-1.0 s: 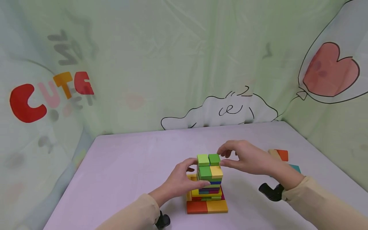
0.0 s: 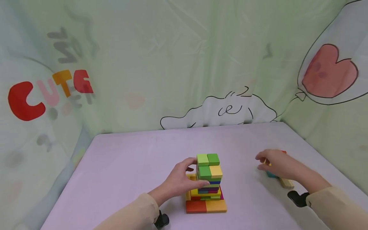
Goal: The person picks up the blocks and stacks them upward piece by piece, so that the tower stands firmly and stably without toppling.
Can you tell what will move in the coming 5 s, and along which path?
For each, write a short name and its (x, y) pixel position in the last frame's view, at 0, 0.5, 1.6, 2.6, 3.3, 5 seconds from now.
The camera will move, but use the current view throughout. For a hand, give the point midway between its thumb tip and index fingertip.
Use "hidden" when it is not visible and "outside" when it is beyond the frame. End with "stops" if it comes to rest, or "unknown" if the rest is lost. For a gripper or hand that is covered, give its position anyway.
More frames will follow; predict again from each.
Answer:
teal square block: (270, 174) (265, 176) (245, 169) (205, 169) stops
right hand: (264, 164) (274, 178) (257, 174) (218, 171) (220, 156) (272, 169)

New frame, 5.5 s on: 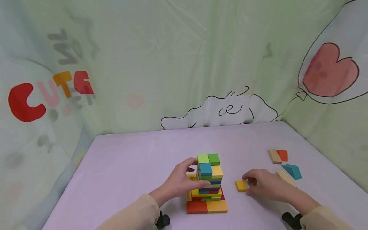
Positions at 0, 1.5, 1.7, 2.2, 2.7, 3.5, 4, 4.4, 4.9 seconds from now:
yellow square block: (241, 186) (219, 169) stops
striped wooden rectangular block: (286, 178) (286, 178) (286, 178) (286, 178) (286, 178) (286, 178) (277, 181) (273, 183) (245, 154)
right hand: (251, 186) (231, 170) (230, 170) (228, 169) (228, 169) (279, 163) (287, 186) (286, 187) (259, 159)

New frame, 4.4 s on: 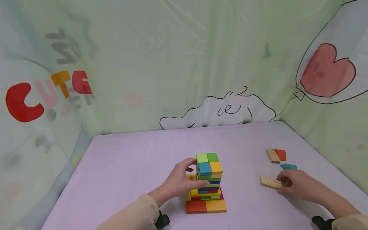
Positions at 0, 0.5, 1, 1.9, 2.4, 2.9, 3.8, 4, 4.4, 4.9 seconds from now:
striped wooden rectangular block: (271, 183) (244, 154) (208, 154) stops
plain wooden rectangular block: (273, 156) hidden hidden hidden hidden hidden (246, 180) (246, 180) (247, 180) (244, 159)
right hand: (284, 186) (258, 158) (225, 157) (223, 158) (248, 142) unknown

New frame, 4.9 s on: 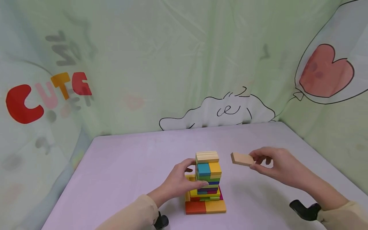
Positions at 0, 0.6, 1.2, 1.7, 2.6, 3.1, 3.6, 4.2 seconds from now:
plain wooden rectangular block: (243, 159) (211, 165) stops
orange triangular block: (279, 154) (279, 154) (279, 154) (279, 154) (279, 154) (279, 154) (273, 153) (258, 165)
right hand: (257, 165) (228, 167) (227, 167) (219, 158) (219, 155) (270, 138) (276, 156) (266, 164)

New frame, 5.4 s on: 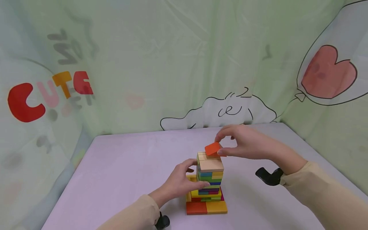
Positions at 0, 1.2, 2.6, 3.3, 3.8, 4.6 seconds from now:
teal triangular block: hidden hidden hidden (255, 187) (254, 181) (211, 162)
right hand: (225, 150) (216, 152) unknown

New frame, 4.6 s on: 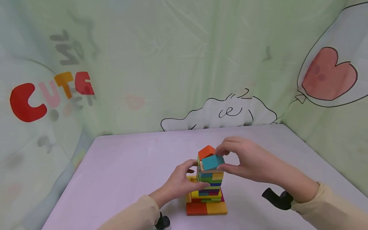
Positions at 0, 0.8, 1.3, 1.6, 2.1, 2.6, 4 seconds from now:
right hand: (226, 165) (224, 164) (222, 157) (222, 157) (222, 157) (222, 156) (224, 155)

